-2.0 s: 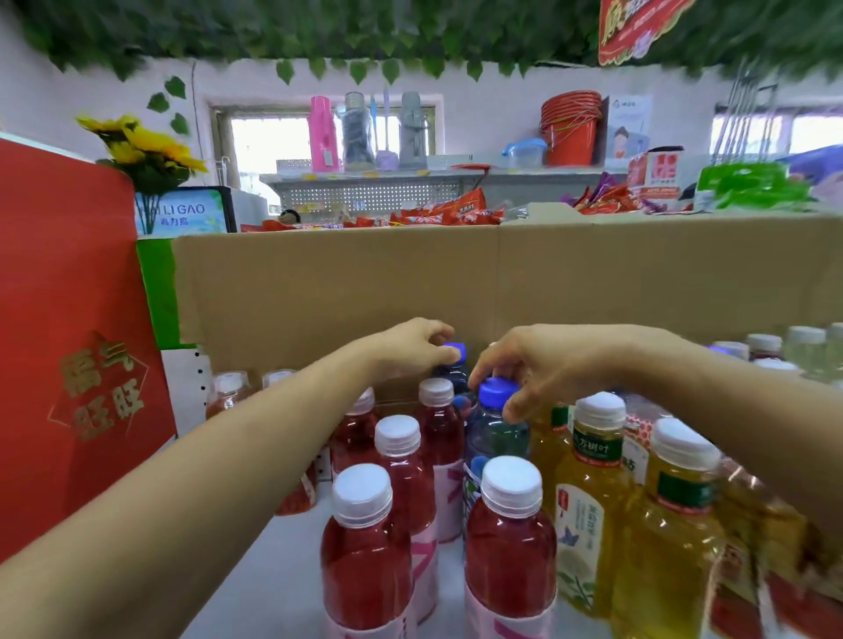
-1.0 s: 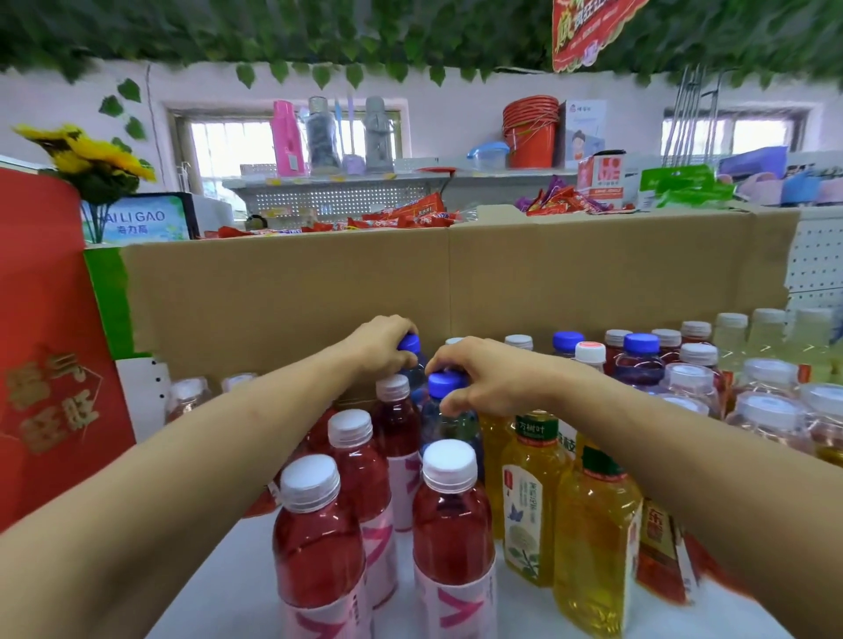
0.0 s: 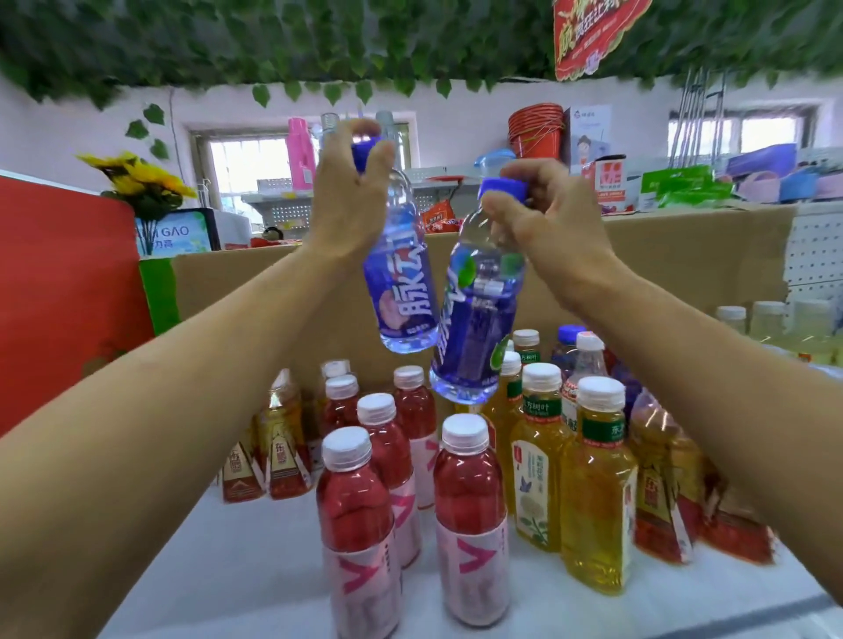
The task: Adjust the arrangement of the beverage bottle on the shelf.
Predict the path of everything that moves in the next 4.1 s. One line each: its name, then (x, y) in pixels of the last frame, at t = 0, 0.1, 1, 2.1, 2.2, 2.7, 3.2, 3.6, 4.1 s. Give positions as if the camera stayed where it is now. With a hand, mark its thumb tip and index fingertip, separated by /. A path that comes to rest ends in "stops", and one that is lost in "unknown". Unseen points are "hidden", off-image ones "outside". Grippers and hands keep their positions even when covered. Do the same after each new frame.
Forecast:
blue Mizone bottle with peach label: (396, 257) (392, 238) outside (677, 281) (665, 291) (643, 357) (635, 389) (630, 377) (630, 377)
blue Mizone bottle with lime label: (479, 300) (506, 277) outside outside (832, 240) (785, 266) (788, 260) (767, 238) (712, 257)
lychee soda bottle with red dotted label: (581, 385) (581, 385) (581, 385) (581, 385) (581, 385) (581, 385) (581, 385) (590, 416) (580, 345)
left hand: (386, 144)/(379, 136) (375, 107)/(373, 105) (804, 199)/(792, 190) (676, 173)/(669, 169) (663, 192)/(656, 188) (651, 298)/(632, 287) (640, 355)/(622, 339) (602, 365)/(588, 359) (580, 268)/(575, 257)
right hand: (482, 197)/(496, 173) (519, 160)/(530, 141) outside outside (834, 130)/(836, 116) (781, 173)/(770, 158) (777, 165)/(774, 148) (761, 136)/(764, 124) (705, 159)/(702, 142)

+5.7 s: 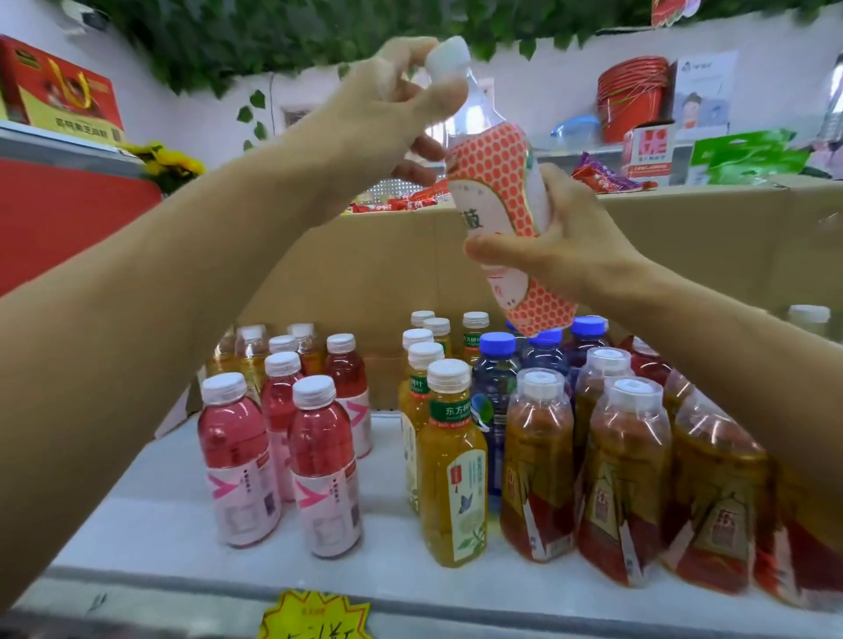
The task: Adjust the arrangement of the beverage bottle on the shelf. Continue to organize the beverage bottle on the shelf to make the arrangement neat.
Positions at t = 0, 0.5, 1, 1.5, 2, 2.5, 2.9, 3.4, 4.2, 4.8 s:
lychee soda bottle with red dotted label: (503, 204) outside outside hidden hidden outside outside outside hidden hidden
left hand: (459, 82)/(446, 67) (641, 373)/(623, 278) outside outside outside outside outside outside outside outside

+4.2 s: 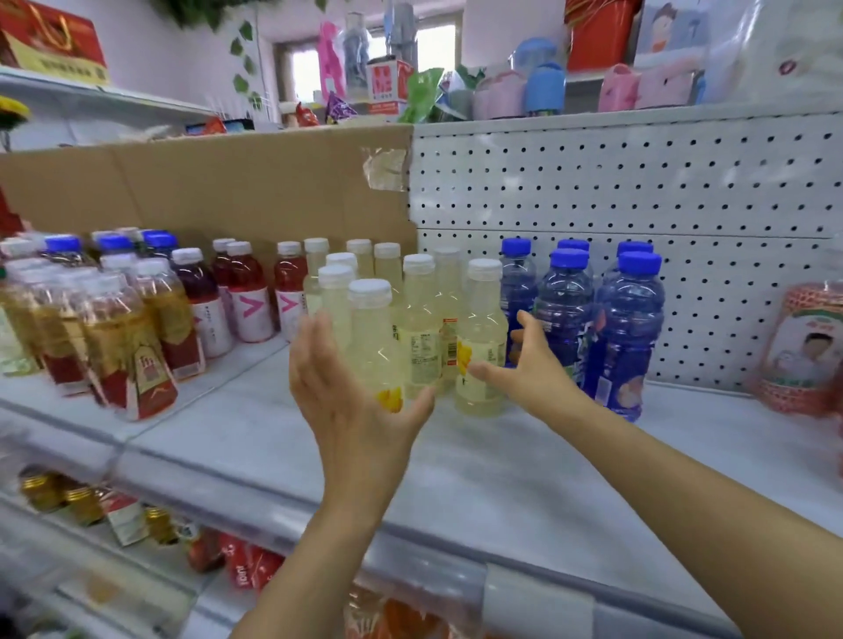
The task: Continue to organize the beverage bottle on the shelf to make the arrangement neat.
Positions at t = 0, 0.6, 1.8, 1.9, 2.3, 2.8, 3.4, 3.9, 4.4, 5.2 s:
pale yellow C100 bottle: (375, 362) (345, 350) stops
pale yellow C100 bottle: (481, 339) (421, 339) (362, 333) stops
pale yellow C100 bottle: (316, 279) (316, 279) (327, 307) (323, 312) (309, 346) (293, 334) stops
left hand: (434, 382)/(323, 311) (365, 379)/(327, 301) (329, 244)/(329, 256) (323, 247)/(322, 252) (305, 259)/(309, 260) (239, 324)/(244, 290) outside outside outside outside
right hand: (465, 363)/(519, 304) (404, 378)/(413, 338) (351, 275)/(360, 269) (350, 275)/(360, 269) (353, 275)/(365, 259) (257, 303)/(260, 263) outside outside outside outside

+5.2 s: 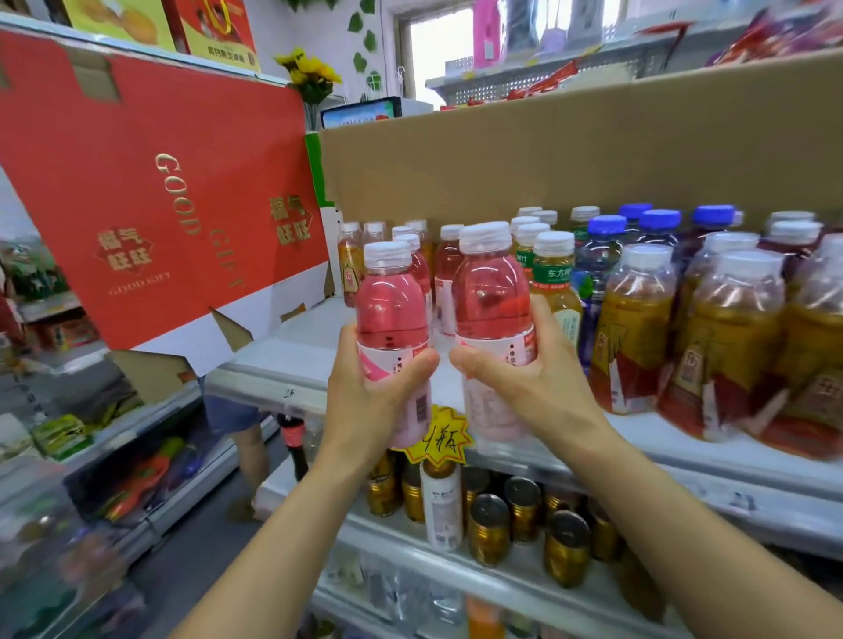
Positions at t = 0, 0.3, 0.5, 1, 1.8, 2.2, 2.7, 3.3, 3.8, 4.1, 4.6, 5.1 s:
pink vitamin water bottle: (394, 345) (489, 399) (651, 432) outside outside outside outside outside outside stops
pink vitamin water bottle: (494, 332) (654, 387) outside outside outside outside stops
pink vitamin water bottle: (414, 270) (414, 270) (414, 270) (414, 270) (414, 270) (414, 270) (414, 270) (414, 270) (414, 270) (414, 270) (408, 294) (433, 305)
left hand: (435, 354)/(400, 324) (550, 419)/(498, 369) (744, 470)/(647, 389) outside outside outside outside outside outside (739, 361)/(725, 299) (427, 304)/(398, 278) (387, 274)/(408, 293)
right hand: (450, 356)/(484, 304) (593, 418)/(638, 351) (798, 451)/outside outside outside outside outside outside outside outside (443, 351)/(447, 313) (400, 324)/(432, 286)

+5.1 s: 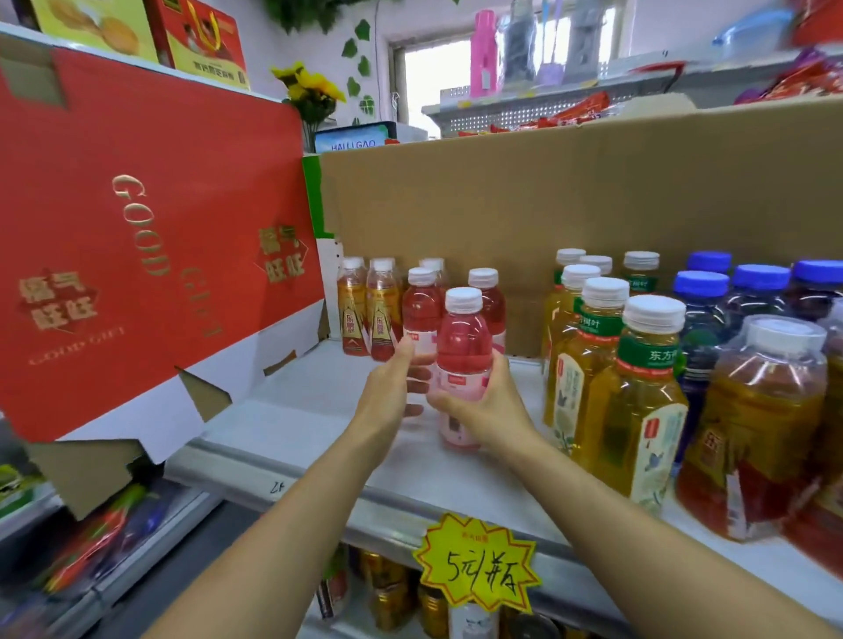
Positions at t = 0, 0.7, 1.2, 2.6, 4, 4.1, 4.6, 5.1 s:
pink vitamin water bottle: (464, 369) (482, 387) (723, 486) outside outside stops
pink vitamin water bottle: (421, 316) (431, 344) (517, 426) outside outside stops
left hand: (411, 334)/(436, 356) (447, 359)/(430, 339) (551, 469)/(529, 423) outside outside outside outside outside
right hand: (428, 398)/(465, 346) (437, 408)/(473, 372) (660, 527)/(709, 483) outside outside outside outside outside

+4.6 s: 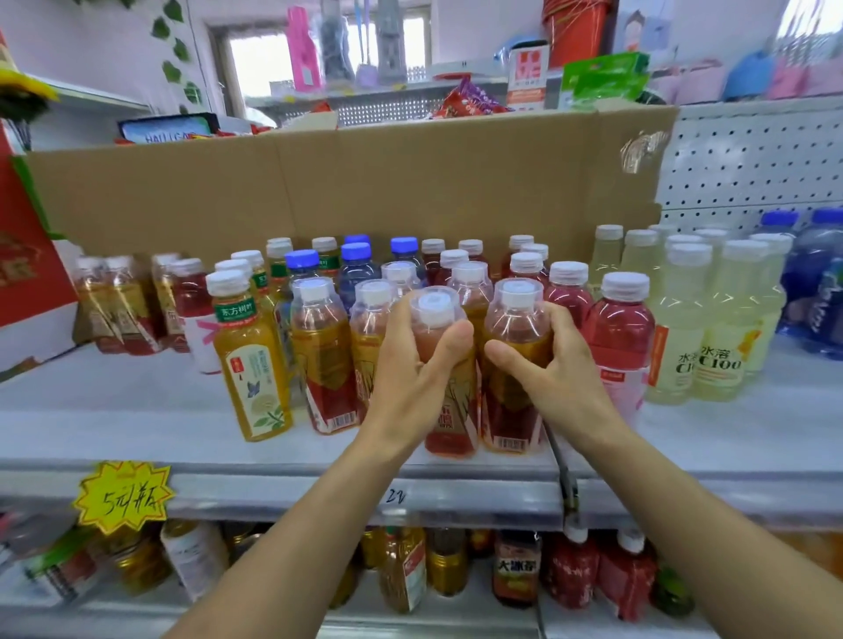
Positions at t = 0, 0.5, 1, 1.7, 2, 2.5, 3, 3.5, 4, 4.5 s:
pink vitamin water bottle: (198, 316) (198, 316) (198, 316) (198, 316) (198, 316) (198, 316) (193, 322) (83, 368) (321, 405) (521, 367)
amber energy drink bottle with clear cap: (444, 373) (352, 389) (93, 405) (27, 353) (65, 330) stops
amber energy drink bottle with clear cap: (515, 366) (471, 369) (157, 391) (79, 345) (114, 322) stops
left hand: (473, 317)/(450, 294) (338, 304)/(329, 308) outside/(29, 328) outside (41, 280)/(36, 275) (47, 305)/(7, 275) (79, 348)/(69, 314) (67, 388)/(68, 369) (265, 402)/(266, 354) (370, 380)/(335, 324)
right hand: (487, 345)/(515, 304) (439, 331)/(459, 293) (79, 357)/(119, 316) (22, 324)/(74, 296) (69, 303)/(115, 276) (104, 311)/(122, 267) (160, 319)/(209, 296) (39, 392)/(91, 335) (268, 401)/(327, 357) (475, 359)/(534, 331)

